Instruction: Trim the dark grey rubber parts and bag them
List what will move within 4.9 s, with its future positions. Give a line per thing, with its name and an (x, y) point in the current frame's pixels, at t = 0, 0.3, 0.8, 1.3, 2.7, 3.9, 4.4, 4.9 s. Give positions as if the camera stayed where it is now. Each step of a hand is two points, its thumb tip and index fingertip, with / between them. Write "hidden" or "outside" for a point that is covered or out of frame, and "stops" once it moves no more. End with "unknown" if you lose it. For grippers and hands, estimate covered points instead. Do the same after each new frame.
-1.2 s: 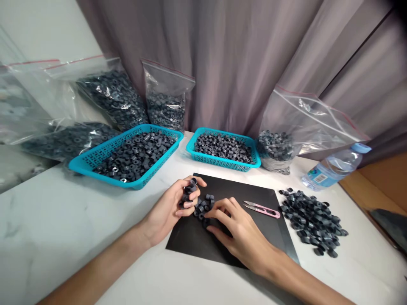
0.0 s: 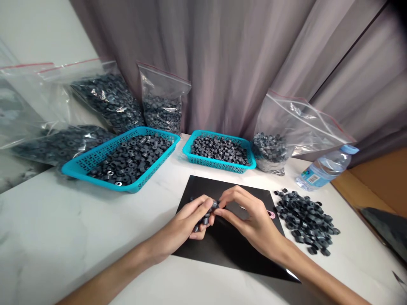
left hand: (213, 197)/(215, 214) (214, 199)/(216, 211) (216, 201)/(220, 210) stops
right hand: (219, 211)/(222, 212) (220, 209)/(224, 210) (222, 210)/(218, 201) (221, 204)/(217, 206) (228, 206)/(231, 204) (222, 211)/(214, 201) (223, 202)/(215, 204) (228, 206)/(223, 198)

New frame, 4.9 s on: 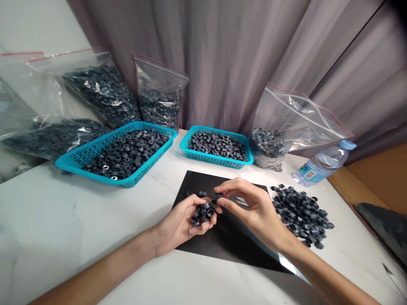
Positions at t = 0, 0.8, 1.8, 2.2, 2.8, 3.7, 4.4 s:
handful of dark grey rubber parts: (203, 213) (202, 213) (204, 219) (197, 205) (295, 91) hidden hidden
left hand: (210, 199)/(217, 211) (211, 200)/(216, 211) (217, 203)/(220, 216) (208, 193)/(210, 205) (308, 91)/(297, 101) (291, 117)/(283, 116) (304, 103)/(296, 104)
right hand: (222, 200)/(217, 193) (223, 210)/(217, 196) (221, 218)/(214, 202) (221, 200)/(218, 190) (203, 213)/(197, 191) (205, 208)/(202, 184) (205, 210)/(205, 183)

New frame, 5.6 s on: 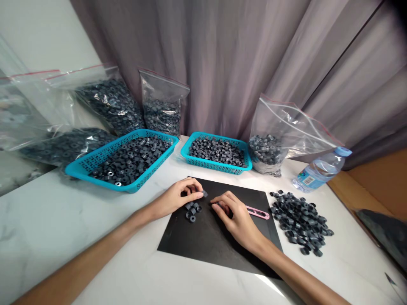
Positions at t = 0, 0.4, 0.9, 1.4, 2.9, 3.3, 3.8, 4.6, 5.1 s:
handful of dark grey rubber parts: (205, 195) (210, 196) (215, 202) (214, 205) (216, 203) (215, 204) (220, 199) (217, 204) (214, 208)
left hand: (204, 194)/(202, 195) (209, 197)/(204, 194) (209, 204)/(210, 192) (209, 209)/(213, 198) (212, 206)/(207, 189) (212, 208)/(211, 194) (212, 197)/(217, 196) (216, 202)/(220, 197) (217, 208)/(224, 205)
right hand: (215, 205)/(210, 205) (220, 200)/(214, 198) (216, 206)/(211, 198) (220, 204)/(215, 206) (220, 208)/(218, 199) (219, 208)/(216, 204) (226, 202)/(223, 200) (222, 206)/(216, 203) (222, 205)/(217, 204)

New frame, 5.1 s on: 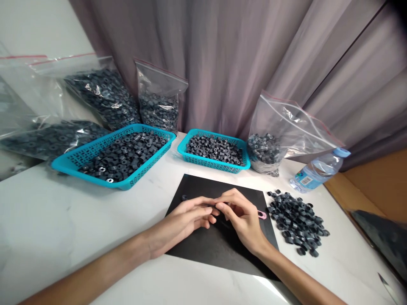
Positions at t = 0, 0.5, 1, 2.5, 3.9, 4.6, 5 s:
handful of dark grey rubber parts: (210, 207) (207, 211) (207, 222) (202, 217) (206, 217) (202, 219) (201, 220)
left hand: (214, 207)/(220, 204) (211, 202)/(218, 207) (211, 206)/(218, 222) (206, 206)/(218, 210) (215, 225)/(219, 207) (206, 212)/(218, 208) (208, 210)/(219, 209)
right hand: (219, 204)/(214, 203) (222, 202)/(212, 192) (218, 212)/(206, 207) (226, 200)/(224, 197) (221, 215)/(210, 210) (218, 212)/(212, 208) (217, 211)/(213, 212)

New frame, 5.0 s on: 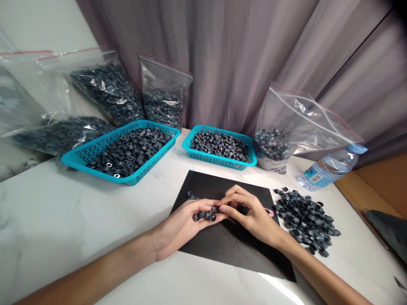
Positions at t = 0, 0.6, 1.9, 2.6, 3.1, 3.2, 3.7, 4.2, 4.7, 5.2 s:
handful of dark grey rubber parts: (206, 215) (206, 213) (217, 204) (211, 215) (206, 219) (207, 221) (209, 221) (209, 221) (215, 217) (215, 216)
left hand: (214, 206)/(225, 205) (209, 203)/(221, 203) (221, 206)/(226, 195) (224, 216)/(230, 205) (225, 222)/(227, 207) (226, 225)/(227, 208) (225, 226)/(227, 208) (227, 226)/(229, 211) (229, 223)/(233, 212) (228, 221)/(229, 211)
right hand: (222, 207)/(218, 208) (230, 193)/(224, 194) (227, 193)/(223, 197) (226, 199)/(223, 203) (220, 217)/(219, 216) (222, 215)/(219, 216) (219, 218)/(217, 217) (219, 217)/(212, 215) (228, 205)/(217, 206) (236, 189)/(227, 195)

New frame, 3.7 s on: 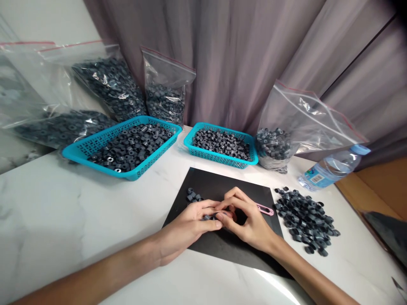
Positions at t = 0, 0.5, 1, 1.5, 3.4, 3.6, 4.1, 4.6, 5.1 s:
right hand: (220, 215)/(217, 213) (219, 213)/(213, 212) (229, 202)/(218, 202) (237, 186)/(227, 193) (214, 197)/(210, 201) (214, 201)/(211, 204) (223, 195)/(215, 205) (209, 222)/(205, 201) (192, 208)/(193, 197)

